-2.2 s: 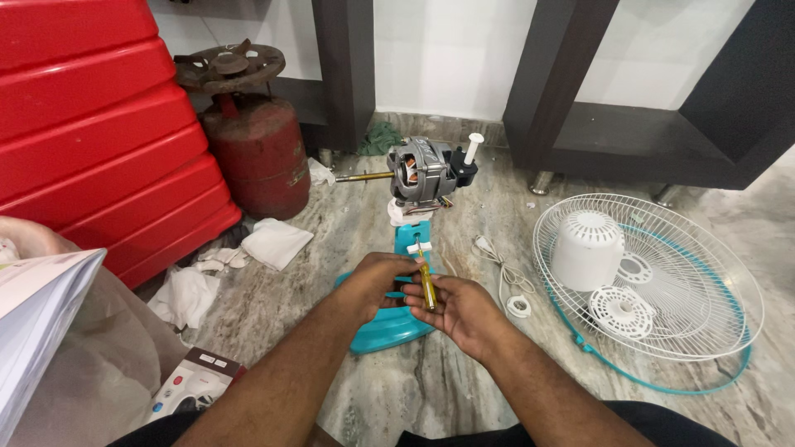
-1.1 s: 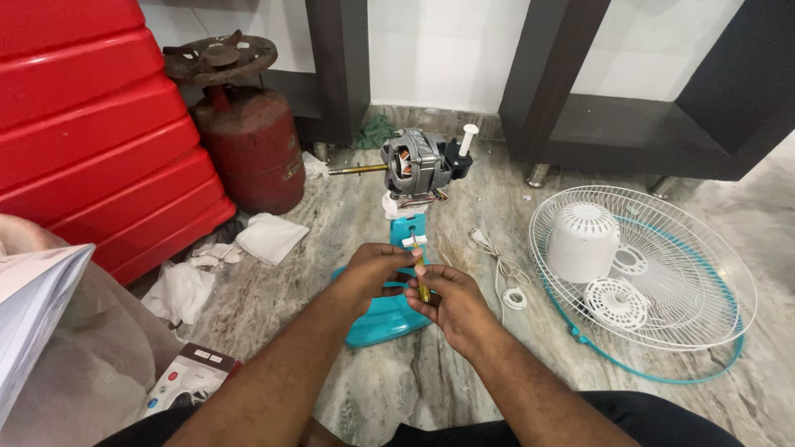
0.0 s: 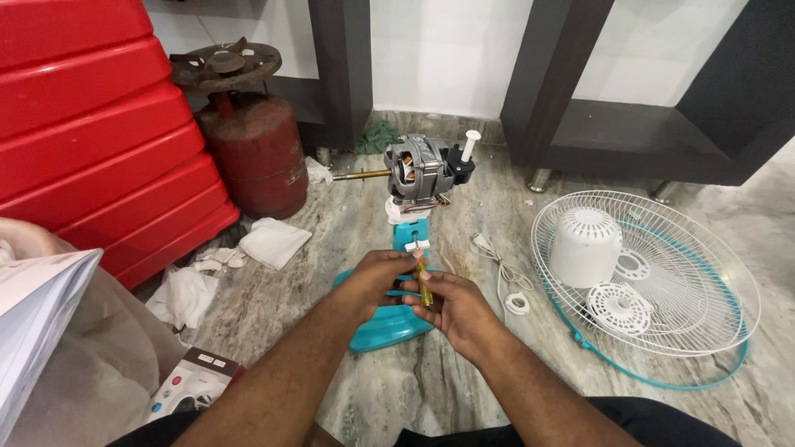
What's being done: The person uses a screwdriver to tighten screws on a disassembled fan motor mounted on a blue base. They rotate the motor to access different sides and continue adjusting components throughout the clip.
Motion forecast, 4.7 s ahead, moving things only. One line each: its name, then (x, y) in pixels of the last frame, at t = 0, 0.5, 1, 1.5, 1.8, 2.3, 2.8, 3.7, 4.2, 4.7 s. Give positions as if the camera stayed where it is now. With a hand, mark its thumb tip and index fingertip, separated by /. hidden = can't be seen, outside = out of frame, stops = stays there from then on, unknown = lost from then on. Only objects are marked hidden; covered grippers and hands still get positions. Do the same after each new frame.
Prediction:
yellow-handled screwdriver: (422, 278) (423, 279) (421, 279) (425, 279) (427, 279) (426, 281) (426, 281) (438, 263) stops
left hand: (417, 256)/(419, 269) (418, 257)/(423, 266) (425, 258)/(417, 269) (423, 260)/(422, 271) (421, 258)/(420, 270) (419, 263)/(424, 269) (423, 260)/(421, 273) (420, 240)/(413, 211) (417, 243)/(409, 217) (422, 248)/(407, 212)
right hand: (427, 274)/(416, 275) (431, 276)/(413, 275) (424, 274)/(417, 276) (425, 277)/(417, 282) (432, 272)/(422, 279) (426, 279)/(421, 281) (425, 278)/(422, 280) (438, 269)/(438, 269) stops

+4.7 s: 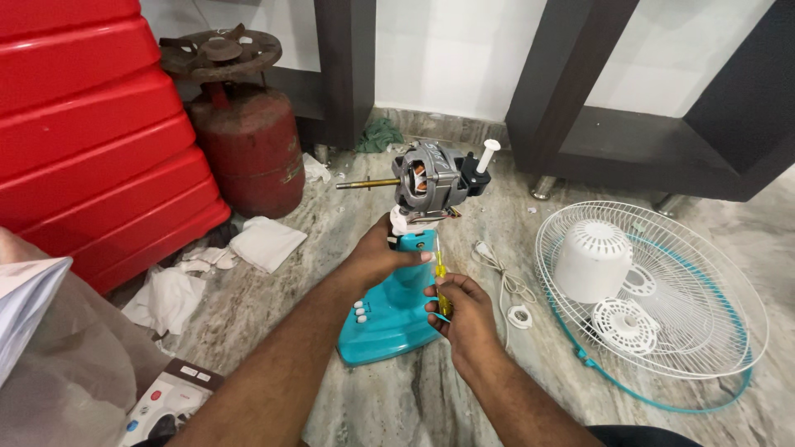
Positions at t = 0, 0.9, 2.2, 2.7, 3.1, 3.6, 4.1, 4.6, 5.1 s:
yellow-handled screwdriver: (441, 276) (455, 246) (453, 251) (451, 247) (452, 249) (488, 252) (489, 267) (472, 282) (471, 292)
left hand: (426, 259)/(411, 220) (421, 270)/(410, 219) (422, 270)/(411, 213) (423, 272)/(412, 215) (426, 271)/(407, 212) (398, 277)/(382, 214) (367, 272)/(380, 256) (386, 285)/(390, 275) (385, 278)/(389, 275)
right hand: (440, 284)/(438, 281) (419, 250)/(431, 254) (422, 254)/(429, 256) (421, 250)/(427, 255) (426, 255)/(432, 257) (471, 265)/(471, 270) (481, 281)/(481, 285) (466, 292)/(466, 302) (467, 303)/(470, 306)

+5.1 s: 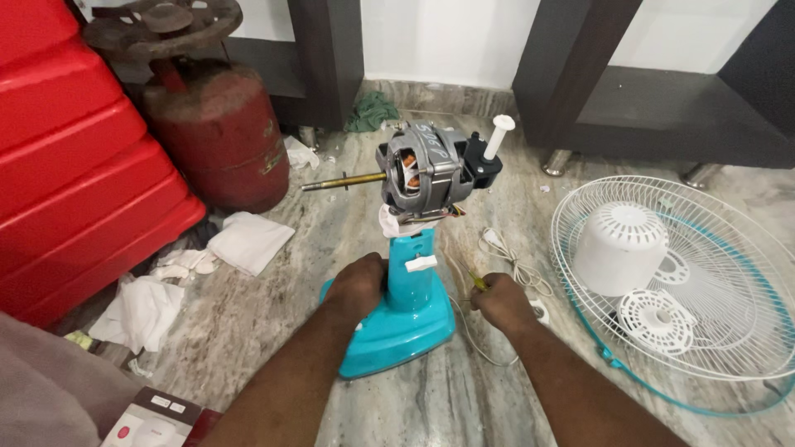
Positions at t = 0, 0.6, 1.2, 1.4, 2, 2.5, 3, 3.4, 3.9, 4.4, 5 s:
yellow-handled screwdriver: (478, 283) (506, 280) (550, 307) (549, 312) (538, 323) (533, 322) (526, 314) (497, 292) (488, 283) (488, 290) (492, 294)
left hand: (379, 275)/(384, 271) (367, 297)/(375, 290) (372, 302)/(371, 296) (377, 304)/(376, 301) (469, 344)/(476, 342) (488, 337)/(490, 335) (475, 330)/(477, 325) (407, 298)/(412, 301) (378, 282)/(375, 251) (387, 308)/(388, 251) (384, 318)/(387, 267)
right hand: (474, 297)/(477, 299) (505, 304)/(505, 298) (559, 333)/(555, 325) (560, 335)/(551, 329) (551, 345)/(541, 338) (542, 342)/(535, 335) (532, 330)/(534, 332) (497, 306)/(501, 298) (493, 294)/(493, 282) (494, 304)/(493, 296) (501, 312)/(502, 294)

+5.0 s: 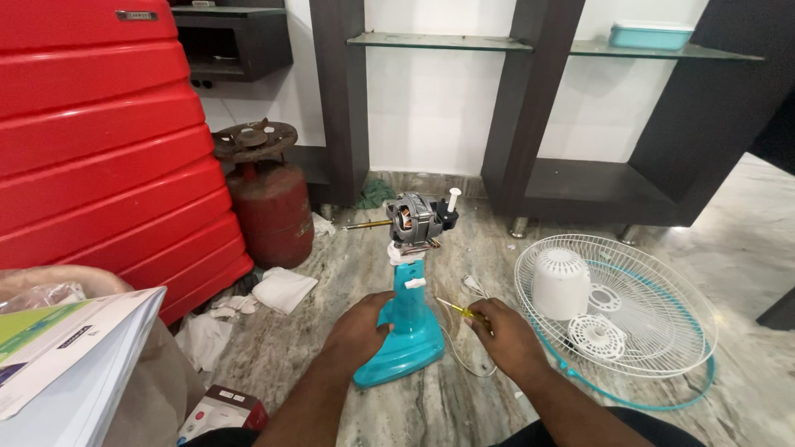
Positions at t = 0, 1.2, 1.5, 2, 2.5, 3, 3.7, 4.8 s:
yellow-handled screwdriver: (463, 312) (467, 301) (476, 304) (435, 304) (436, 300) (446, 305) (442, 304) (431, 319)
left hand: (390, 328)/(392, 294) (402, 331)/(406, 296) (411, 339)/(415, 309) (392, 323)/(387, 294) (388, 314)/(376, 275) (397, 315)/(380, 277) (399, 311)/(391, 277) (411, 269)/(406, 248)
right hand: (470, 322)/(471, 313) (469, 312)/(475, 304) (473, 314)/(480, 306) (437, 313)/(442, 303) (435, 308)/(437, 301) (448, 309)/(448, 303) (442, 313)/(448, 304) (426, 314)/(429, 326)

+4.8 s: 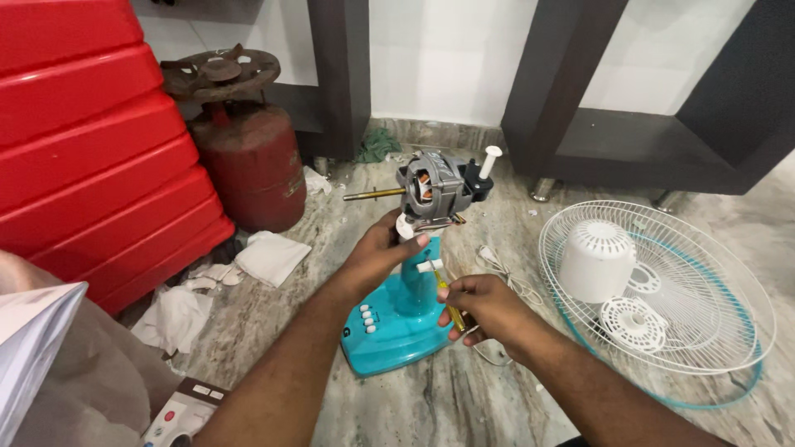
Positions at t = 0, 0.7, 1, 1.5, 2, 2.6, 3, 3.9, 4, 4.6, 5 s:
yellow-handled screwdriver: (447, 298) (448, 293) (444, 287) (435, 268) stops
left hand: (426, 239)/(419, 211) (399, 216)/(408, 220) (401, 219)/(412, 225) (400, 220)/(413, 226) (424, 238)/(428, 237) (430, 252)/(425, 236) (431, 251)/(425, 235) (418, 243)/(422, 231) stops
right hand: (442, 294)/(445, 306) (441, 285)/(439, 295) (441, 272)/(431, 285) (433, 282)/(439, 272) (426, 292)/(433, 266) (433, 273)/(427, 293) (430, 273)/(431, 286) (452, 266)/(426, 286) (451, 266)/(424, 282) (452, 265)/(420, 285) (427, 291)/(450, 278)

